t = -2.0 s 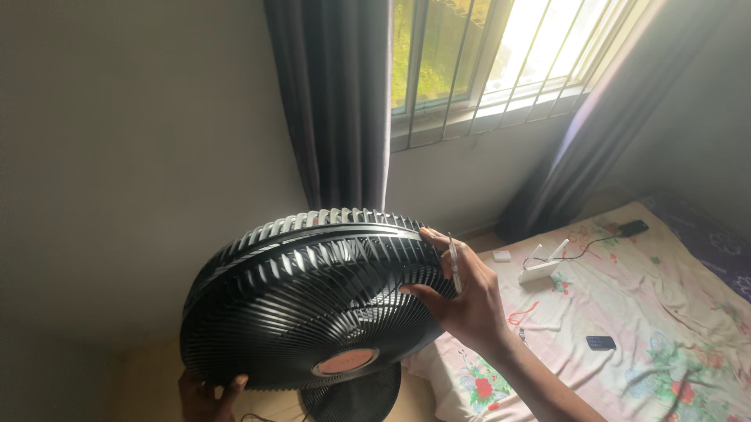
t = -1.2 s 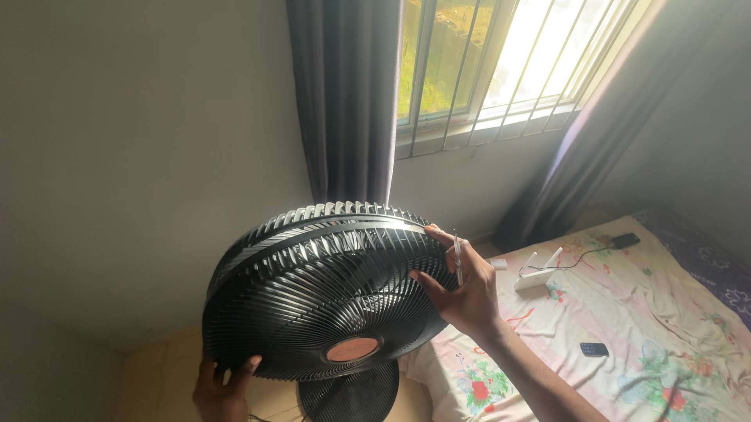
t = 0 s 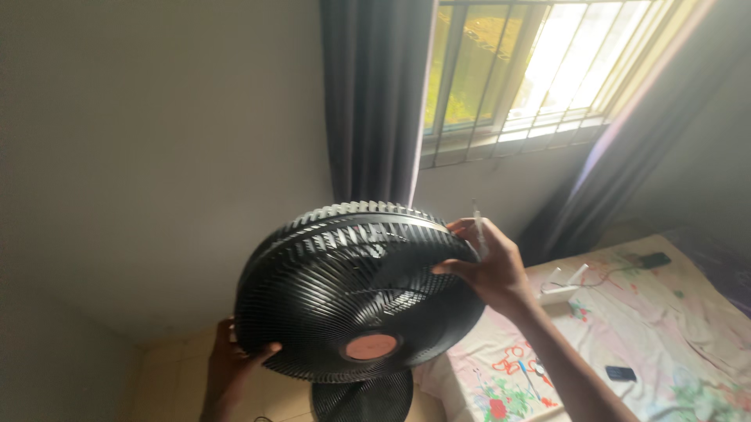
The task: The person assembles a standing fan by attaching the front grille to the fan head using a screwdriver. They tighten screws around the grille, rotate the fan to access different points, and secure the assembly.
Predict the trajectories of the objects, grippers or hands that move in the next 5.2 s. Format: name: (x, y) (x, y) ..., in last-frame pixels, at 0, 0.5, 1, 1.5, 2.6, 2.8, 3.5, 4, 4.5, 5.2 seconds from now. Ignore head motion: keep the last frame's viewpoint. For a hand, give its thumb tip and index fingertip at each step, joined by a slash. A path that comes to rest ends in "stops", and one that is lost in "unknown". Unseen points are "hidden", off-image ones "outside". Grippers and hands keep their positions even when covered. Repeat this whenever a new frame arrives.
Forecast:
round black fan grille with copper badge: (361, 304) (371, 301) (371, 303) (369, 300) (375, 302) (377, 298) (377, 296) (355, 310) (351, 316) (333, 321)
small clear-handled screwdriver: (480, 232) (488, 234) (489, 233) (488, 240) (495, 242) (499, 244) (493, 239) (391, 240) (364, 237) (369, 231)
left hand: (278, 342)/(243, 318) (290, 336)/(254, 320) (290, 341)/(245, 301) (289, 335)/(250, 301) (291, 342)/(248, 314) (290, 344)/(248, 317) (292, 342)/(251, 313) (286, 350)/(246, 321) (285, 354)/(251, 321) (335, 311)/(307, 238)
right hand: (436, 269)/(454, 229) (444, 265)/(463, 226) (448, 265)/(465, 227) (445, 270)/(465, 231) (452, 268)/(476, 247) (452, 265)/(484, 250) (455, 251)/(477, 236) (361, 282)/(365, 228) (345, 289)/(342, 232) (348, 295)/(347, 239)

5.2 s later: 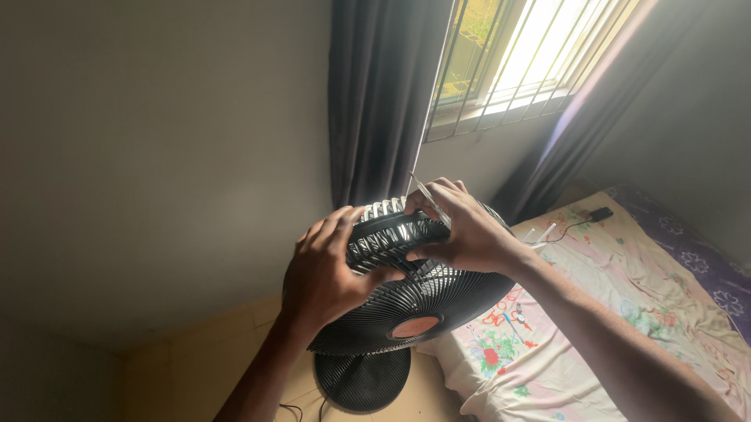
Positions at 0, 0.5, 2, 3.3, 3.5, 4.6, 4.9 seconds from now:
small clear-handled screwdriver: (429, 199) (432, 200) (447, 221) (501, 221) (495, 211) (498, 207) (497, 202)
left hand: (402, 276)/(355, 212) (412, 268)/(371, 204) (427, 291)/(383, 216) (421, 286)/(389, 233) (419, 279)/(384, 224) (414, 269)/(376, 215) (412, 267)/(376, 215)
right hand: (412, 260)/(409, 208) (412, 254)/(411, 205) (425, 272)/(423, 222) (455, 259)/(475, 217) (447, 252)/(470, 206) (440, 236)/(466, 196) (441, 234)/(462, 194)

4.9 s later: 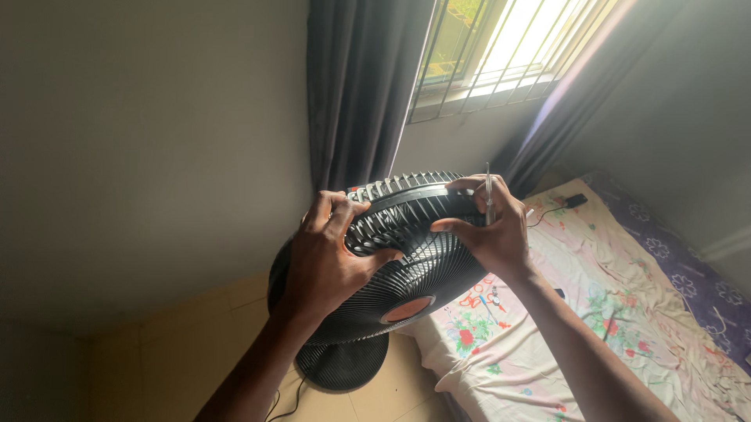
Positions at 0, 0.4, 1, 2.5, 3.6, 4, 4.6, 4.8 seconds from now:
round black fan grille with copper badge: (387, 266) (389, 266) (390, 271) (401, 280) (408, 276) (405, 276) (404, 272) (412, 270)
small clear-handled screwdriver: (488, 195) (484, 190) (482, 193) (500, 257) (508, 248) (498, 240) stops
left hand: (400, 261)/(363, 207) (398, 259)/(363, 208) (398, 260)/(363, 207) (393, 264)/(360, 213) (372, 256)/(342, 213) (364, 259)/(339, 212) (382, 255)/(360, 198) (378, 258)/(357, 203)
right hand: (431, 226)/(453, 186) (430, 223)/(453, 183) (426, 220)/(447, 179) (456, 280)/(481, 250) (483, 266)/(499, 239) (476, 257)/(490, 232) (480, 248)/(488, 233) (486, 250)/(496, 228)

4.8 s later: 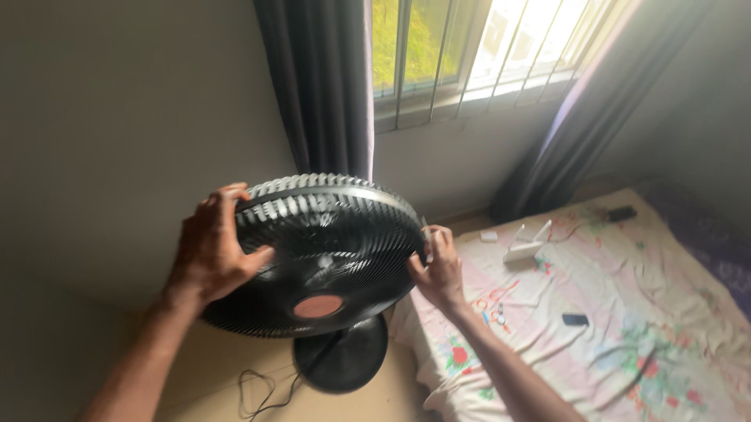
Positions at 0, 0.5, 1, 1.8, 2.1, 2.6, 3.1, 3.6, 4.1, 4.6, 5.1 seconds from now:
round black fan grille with copper badge: (311, 266) (319, 272) (319, 272) (326, 267) (303, 285) (278, 311) (283, 328) (277, 319) (270, 286) (272, 268) (268, 272)
small clear-handled screwdriver: (427, 240) (438, 241) (444, 228) (416, 202) (344, 207) (317, 217) (314, 208) (317, 230) (305, 237) (314, 240) (312, 250)
left hand: (266, 250)/(242, 196) (264, 252)/(229, 206) (262, 256)/(236, 212) (311, 253)/(274, 202) (294, 278)/(263, 201) (266, 283)/(259, 203) (262, 285)/(262, 203) (263, 286)/(260, 204) (274, 278)/(253, 213) (284, 271)/(249, 224) (280, 268)/(253, 230)
right hand: (412, 253)/(425, 231) (420, 255)/(427, 231) (414, 260)/(424, 216) (379, 241)/(389, 180) (318, 255)/(318, 191) (295, 248)/(302, 209) (291, 247)/(303, 210) (289, 272)/(290, 215) (288, 257)/(284, 220) (309, 257)/(307, 238) (302, 256)/(302, 235)

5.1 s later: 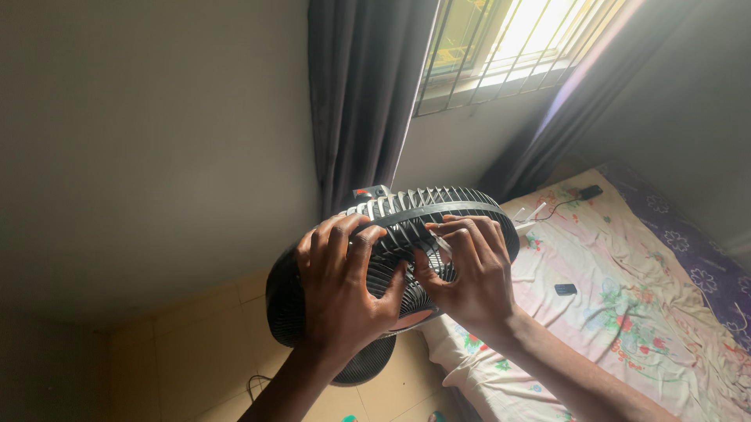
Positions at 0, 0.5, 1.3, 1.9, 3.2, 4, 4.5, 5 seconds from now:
round black fan grille with copper badge: (393, 273) (401, 287) (398, 296) (400, 299) (405, 293) (440, 297) (454, 374) (463, 409)
small clear-handled screwdriver: (441, 245) (443, 257) (439, 248) (435, 233) (477, 202) (477, 181) (479, 186) (486, 193)
left hand: (402, 268)/(379, 228) (400, 274)/(377, 220) (401, 266)/(381, 228) (394, 258)/(377, 227) (393, 253)/(364, 207) (383, 260)/(369, 212) (409, 283)/(371, 185) (400, 273)/(370, 187)
right hand: (421, 253)/(435, 231) (425, 262)/(437, 243) (421, 253)/(437, 236) (420, 245)/(433, 231) (426, 254)/(453, 166) (442, 254)/(447, 170) (446, 252)/(451, 182) (442, 245)/(471, 184)

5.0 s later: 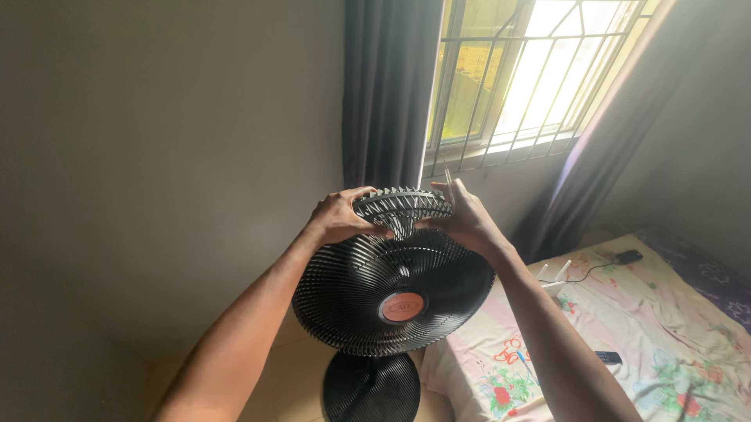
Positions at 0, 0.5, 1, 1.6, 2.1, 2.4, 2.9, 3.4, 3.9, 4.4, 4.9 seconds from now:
round black fan grille with copper badge: (394, 278) (410, 291) (412, 303) (417, 305) (448, 332) (512, 406) (512, 406) (512, 406) (512, 406) hidden hidden
small clear-handled screwdriver: (449, 190) (510, 255) (553, 369) outside outside (552, 416) outside outside (554, 421) (538, 411) outside
left hand: (386, 244)/(374, 192) (387, 247)/(372, 195) (387, 254)/(370, 198) (393, 262)/(369, 194) (412, 269)/(381, 190) (476, 350)/(477, 319) outside outside (486, 368)/(478, 361) (470, 355)/(469, 354) (467, 354)/(468, 355)
right hand: (418, 226)/(442, 186) (483, 264)/(492, 254) (534, 387)/(537, 380) outside outside outside outside outside outside/(542, 418) (535, 413)/(529, 408) outside

